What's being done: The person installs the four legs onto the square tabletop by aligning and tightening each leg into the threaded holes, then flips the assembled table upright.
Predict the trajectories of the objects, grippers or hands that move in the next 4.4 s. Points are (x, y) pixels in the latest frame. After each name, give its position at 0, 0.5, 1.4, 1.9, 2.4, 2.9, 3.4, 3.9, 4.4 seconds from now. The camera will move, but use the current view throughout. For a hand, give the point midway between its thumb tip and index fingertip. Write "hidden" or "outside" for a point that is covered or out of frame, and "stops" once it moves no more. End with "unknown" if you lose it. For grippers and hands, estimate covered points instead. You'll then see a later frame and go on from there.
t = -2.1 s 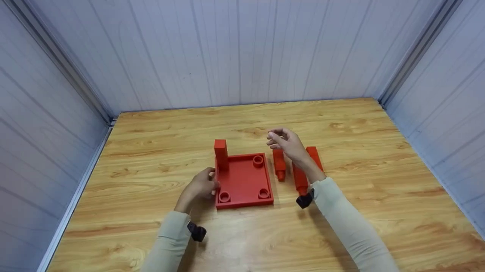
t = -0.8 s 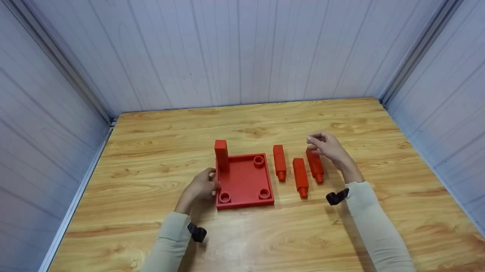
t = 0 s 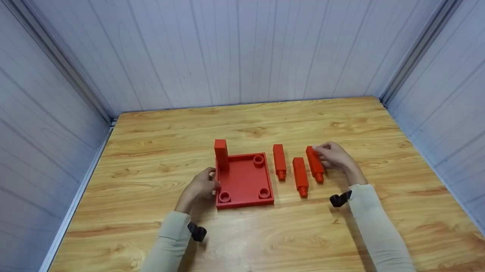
red square table leg: (314, 164) (315, 164) (317, 162) (316, 155) (314, 152) (306, 148) (297, 145) (289, 143) (279, 142)
right hand: (313, 146) (311, 150) (315, 149) (317, 141) (315, 137) (308, 134) (298, 130) (290, 129) (281, 129)

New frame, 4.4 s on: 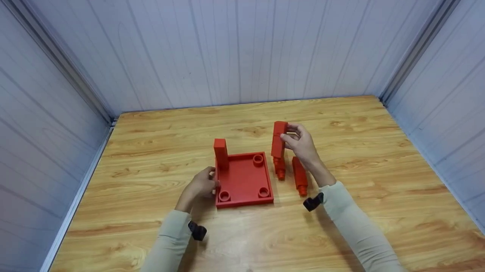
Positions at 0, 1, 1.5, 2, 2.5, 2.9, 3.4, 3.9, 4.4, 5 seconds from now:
red square table leg: (278, 141) (262, 143) (259, 145) (260, 147) stops
right hand: (281, 128) (265, 134) (262, 135) (261, 138) (258, 135) stops

